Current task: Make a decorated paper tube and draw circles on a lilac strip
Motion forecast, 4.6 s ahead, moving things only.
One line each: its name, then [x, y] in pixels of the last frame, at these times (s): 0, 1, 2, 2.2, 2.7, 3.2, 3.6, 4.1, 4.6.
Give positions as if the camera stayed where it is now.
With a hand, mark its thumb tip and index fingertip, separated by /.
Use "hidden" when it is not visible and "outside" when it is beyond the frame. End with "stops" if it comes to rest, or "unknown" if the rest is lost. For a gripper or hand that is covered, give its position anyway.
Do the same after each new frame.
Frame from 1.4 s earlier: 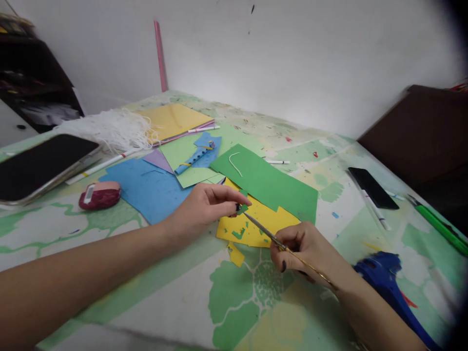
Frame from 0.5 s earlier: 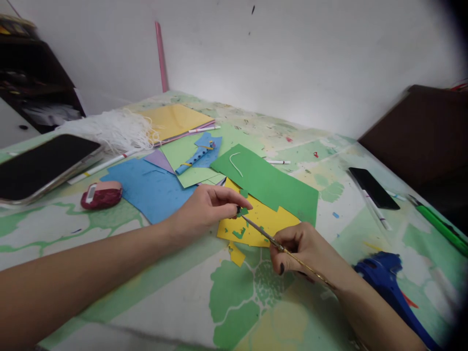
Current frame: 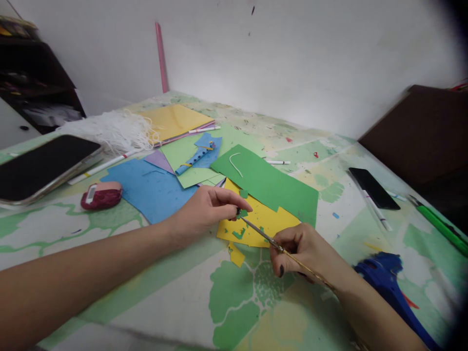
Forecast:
gold-handled scissors: [283, 250] [280, 244] [279, 244] [279, 244] [280, 244] [278, 244] [281, 243] [275, 243] [276, 248]
small green paper piece: [243, 213] [243, 203] [243, 204] [243, 204] [243, 203] [243, 203] [241, 201] [245, 205] [248, 208]
left hand: [234, 212]/[251, 211] [242, 204]/[244, 199] [242, 206]/[244, 200] [243, 206]/[246, 201] [242, 207]/[245, 200] [244, 205]/[246, 199] [241, 204]/[244, 196] [248, 205]/[245, 195] [252, 211]/[247, 203]
right hand: [262, 270]/[280, 272] [257, 253]/[278, 259] [256, 255]/[280, 260] [256, 255]/[279, 261] [258, 255]/[283, 258] [257, 257]/[276, 264] [259, 249]/[277, 257] [252, 249]/[278, 256] [249, 247]/[274, 255]

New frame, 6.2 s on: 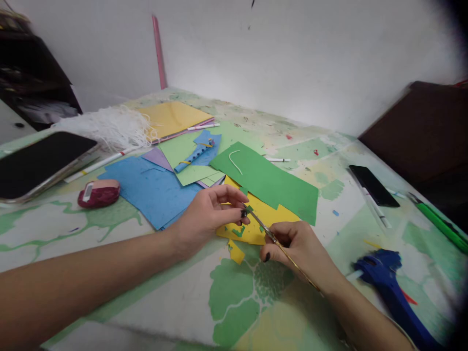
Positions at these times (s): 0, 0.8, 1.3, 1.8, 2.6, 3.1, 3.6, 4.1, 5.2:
left hand: [251, 214]/[248, 202] [246, 211]/[240, 191] [248, 207]/[241, 192] [246, 204]/[237, 190] [246, 204]/[236, 190] [246, 204]/[237, 190] [246, 205]/[236, 191] [246, 205]/[239, 193] [247, 206]/[243, 195]
right hand: [251, 251]/[271, 258] [254, 252]/[272, 258] [254, 248]/[279, 253] [253, 249]/[279, 254] [253, 249]/[271, 256] [252, 250]/[275, 256] [251, 251]/[272, 258] stops

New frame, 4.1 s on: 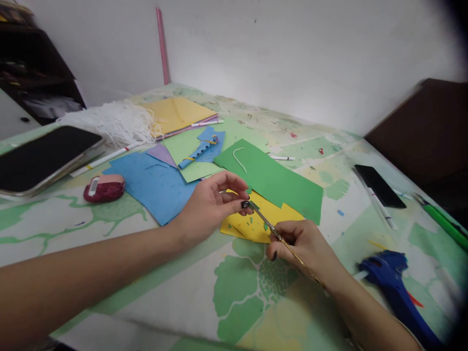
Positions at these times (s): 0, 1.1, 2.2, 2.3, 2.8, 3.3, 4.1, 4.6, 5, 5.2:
gold-handled scissors: [283, 241] [283, 242] [282, 239] [282, 238] [283, 238] [283, 240] [283, 235] [280, 229] [281, 228] [283, 224]
small green paper piece: [252, 205] [253, 205] [255, 205] [254, 204] [255, 203] [255, 205] [253, 207] [259, 231] [260, 227] [263, 222]
left hand: [252, 203]/[245, 191] [252, 204]/[249, 192] [253, 204]/[247, 190] [255, 205]/[249, 191] [258, 208]/[249, 194] [257, 208]/[250, 193] [254, 209]/[250, 194] [261, 234]/[260, 214] [261, 224]/[258, 206] [266, 224]/[260, 214]
right hand: [257, 249]/[275, 257] [257, 249]/[275, 255] [258, 247]/[277, 253] [259, 248]/[276, 254] [260, 250]/[277, 254] [258, 249]/[279, 256] [260, 242]/[279, 251] [258, 235]/[262, 236] [258, 231]/[263, 233] [262, 225]/[267, 231]

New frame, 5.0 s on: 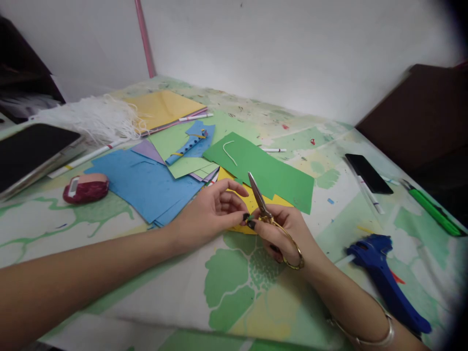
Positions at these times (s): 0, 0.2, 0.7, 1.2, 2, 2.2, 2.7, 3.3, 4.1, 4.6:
gold-handled scissors: [269, 218] [272, 214] [270, 219] [278, 227] [281, 241] [280, 243] [279, 247] [279, 248] [280, 236] [276, 235]
small green paper piece: [249, 218] [252, 213] [248, 216] [241, 195] [235, 211] [234, 214] [234, 220] [234, 222] [235, 201] [236, 200]
left hand: [249, 215]/[246, 198] [254, 215]/[248, 205] [253, 217]/[250, 217] [242, 194]/[240, 199] [235, 214]/[235, 211] [233, 217]/[233, 214] [232, 223]/[232, 220] [230, 225]/[232, 222] [231, 203]/[233, 202] [234, 201]/[234, 201]
right hand: [246, 223]/[252, 224] [250, 217]/[256, 222] [245, 222]/[254, 225] [256, 235]/[281, 242] [261, 258]/[283, 260] [261, 264]/[285, 259] [260, 269]/[283, 262] [262, 274]/[283, 262] [260, 252]/[279, 251] [254, 248]/[278, 248]

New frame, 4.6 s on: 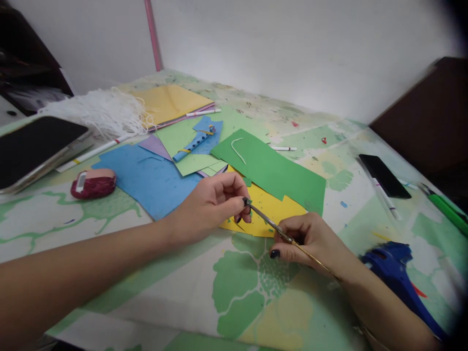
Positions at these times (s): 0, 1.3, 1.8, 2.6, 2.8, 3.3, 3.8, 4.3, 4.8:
gold-handled scissors: [289, 240] [287, 239] [289, 237] [278, 238] [278, 237] [277, 236] [279, 238] [282, 240] [284, 232]
small green paper piece: [249, 202] [247, 201] [245, 195] [255, 195] [257, 197] [257, 197] [257, 198] [258, 198] [254, 193]
left hand: [246, 203]/[247, 203] [246, 201]/[246, 202] [244, 194]/[243, 195] [258, 195]/[259, 198] [258, 196]/[258, 201] [258, 197]/[257, 199] [259, 197]/[257, 201] [262, 198]/[259, 201] [259, 193]/[253, 193]
right hand: [267, 253]/[290, 254] [263, 255]/[286, 254] [262, 246]/[292, 248] [250, 236]/[266, 245] [248, 236]/[267, 244] [248, 234]/[271, 247] [249, 234]/[274, 248] [250, 237]/[282, 250] [255, 234]/[289, 245]

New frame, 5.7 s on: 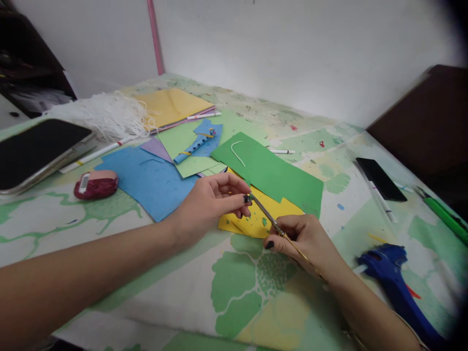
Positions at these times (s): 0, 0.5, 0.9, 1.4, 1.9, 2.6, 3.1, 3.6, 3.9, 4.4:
small green paper piece: [250, 197] [250, 196] [251, 197] [250, 198] [247, 196] [243, 205] [242, 207] stops
left hand: [254, 198]/[251, 192] [252, 199]/[250, 193] [254, 200]/[250, 193] [253, 200]/[249, 193] [247, 198]/[249, 193] [239, 204]/[247, 203] [237, 207]/[247, 206] stops
right hand: [259, 242]/[285, 250] [259, 242]/[286, 250] [257, 243]/[282, 249] [256, 244]/[278, 250] [266, 231]/[284, 243] [266, 259]/[288, 264] [265, 263]/[287, 267] [264, 261]/[286, 269] [265, 261]/[285, 268] [267, 265]/[287, 266]

